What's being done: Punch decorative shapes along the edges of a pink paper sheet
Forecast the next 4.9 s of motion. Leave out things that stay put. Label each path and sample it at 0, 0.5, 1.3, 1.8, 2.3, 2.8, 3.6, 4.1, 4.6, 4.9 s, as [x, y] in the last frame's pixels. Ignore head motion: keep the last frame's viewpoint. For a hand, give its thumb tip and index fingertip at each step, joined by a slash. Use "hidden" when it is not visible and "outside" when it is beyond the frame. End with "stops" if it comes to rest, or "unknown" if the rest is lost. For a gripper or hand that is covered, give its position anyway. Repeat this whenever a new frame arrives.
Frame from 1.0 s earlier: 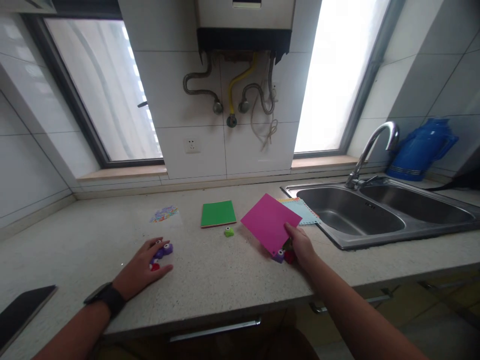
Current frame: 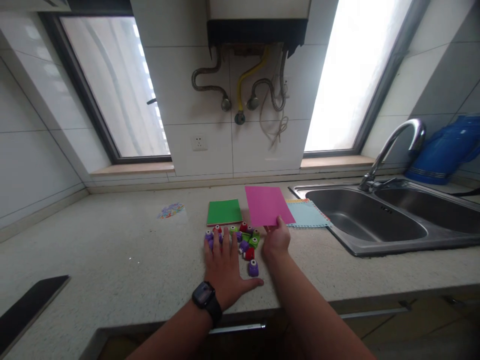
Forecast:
bunch of red and purple craft punches: [215, 237] [225, 239] [222, 233] [220, 232] [218, 236] stops
left hand: [260, 282]/[237, 232] [231, 248]/[229, 226] [238, 250]/[244, 238] [236, 242]/[241, 241] [244, 250]/[252, 241] [246, 237]/[247, 235] [250, 252]/[252, 247] [226, 254]/[233, 246] [200, 253]/[207, 244] [201, 249]/[204, 246]

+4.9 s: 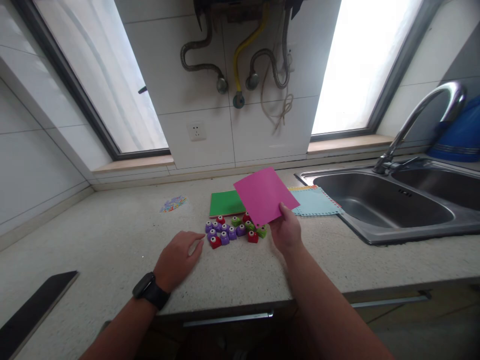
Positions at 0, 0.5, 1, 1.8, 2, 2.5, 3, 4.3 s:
pink paper sheet: [265, 196] [223, 226] [206, 223] [197, 219] [195, 217] stops
left hand: [203, 243]/[206, 239] [215, 252]/[219, 255] [198, 248]/[213, 257] [205, 230]/[209, 250] [205, 230]/[209, 248] [204, 230]/[209, 246] [200, 225]/[205, 241] [203, 227]/[209, 245]
right hand: [280, 203]/[278, 203] [237, 225]/[231, 228] [222, 220]/[218, 225] [261, 214]/[262, 215] [254, 218]/[255, 217] [245, 212]/[247, 213] [229, 241]/[229, 229] [225, 204]/[227, 204]

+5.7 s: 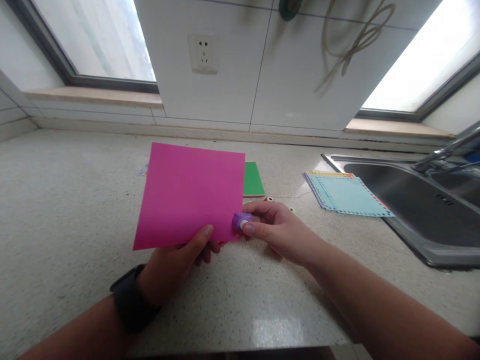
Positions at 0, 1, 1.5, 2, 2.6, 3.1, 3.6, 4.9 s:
pink paper sheet: [192, 196] [191, 195] [192, 194] [191, 193] [191, 193] [191, 192] [192, 192] [181, 189]
light purple craft punch: [241, 221] [239, 227] [237, 227] [236, 228] [236, 229] [236, 230] [237, 231] [247, 226]
right hand: [240, 229]/[235, 219] [236, 229]/[235, 230] [234, 229]/[235, 234] [232, 229]/[236, 235] [230, 229]/[236, 235] [230, 231]/[237, 235] [229, 234]/[239, 237] [242, 225]/[246, 228]

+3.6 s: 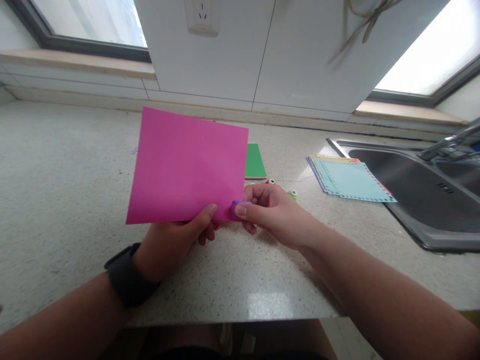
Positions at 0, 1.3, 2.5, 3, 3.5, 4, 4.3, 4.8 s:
pink paper sheet: [190, 168] [177, 164] stops
light purple craft punch: [239, 210] [248, 206] [239, 230] stops
left hand: [215, 207]/[209, 235] [208, 199]/[204, 232] [200, 193]/[200, 224] stops
right hand: [231, 212]/[241, 216] [244, 204]/[247, 208] [262, 189]/[256, 190] [282, 179]/[277, 181] [270, 190]/[266, 194] [266, 183]/[262, 189] [269, 181]/[266, 189] [271, 183]/[269, 194]

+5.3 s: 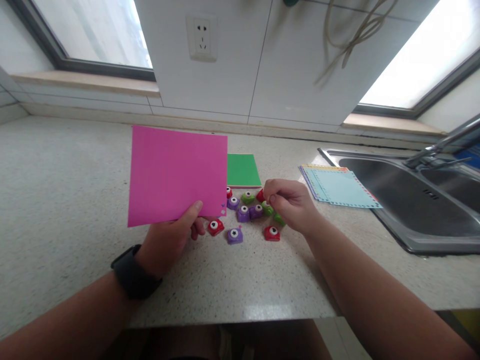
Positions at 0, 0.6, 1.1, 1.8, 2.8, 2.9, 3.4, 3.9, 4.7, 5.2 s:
pink paper sheet: [179, 176] [179, 176] [179, 175] [179, 176] [179, 176] [178, 176] [179, 176] [181, 176] [182, 177] [188, 181]
purple craft punch: [243, 214] [243, 214] [243, 214] [243, 214] [243, 214] [243, 214] [243, 214] [247, 196] [259, 185] [248, 197]
left hand: [201, 202]/[202, 229] [201, 203]/[200, 231] [200, 203]/[201, 231] [200, 203]/[200, 231] [201, 203]/[200, 231] [201, 203]/[200, 231] [201, 203]/[200, 230] [201, 202]/[200, 230] [204, 204]/[201, 234] [208, 210]/[202, 237]
right hand: [270, 198]/[268, 207] [270, 197]/[270, 204] [265, 190]/[262, 196] [263, 188]/[263, 198] [262, 189]/[264, 199] [261, 190]/[264, 200] [239, 225]/[246, 208] [247, 203]/[246, 193] [256, 190]/[248, 180] [242, 206]/[237, 194]

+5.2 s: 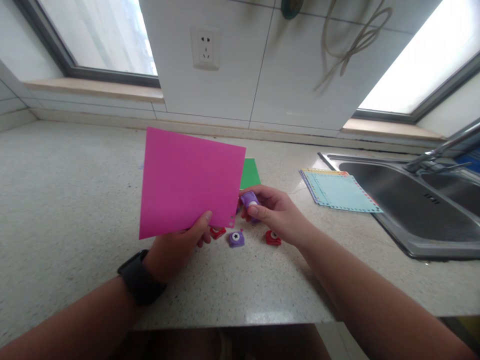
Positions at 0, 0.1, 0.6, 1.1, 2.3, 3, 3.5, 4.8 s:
pink paper sheet: [191, 185] [192, 186] [193, 186] [194, 185] [199, 186] stops
purple craft punch: [250, 201] [249, 203] [249, 203] [246, 207] [239, 213] [237, 217] stops
left hand: [211, 214]/[204, 240] [212, 214]/[206, 240] [213, 216]/[208, 240] [214, 218]/[210, 240] [217, 218]/[215, 238] [215, 214]/[211, 236] [216, 214]/[214, 234] [216, 215]/[215, 233]
right hand: [244, 210]/[239, 198] [244, 211]/[239, 200] [245, 211]/[239, 200] [244, 210]/[239, 212] [235, 211]/[238, 221] [232, 213]/[237, 223] stops

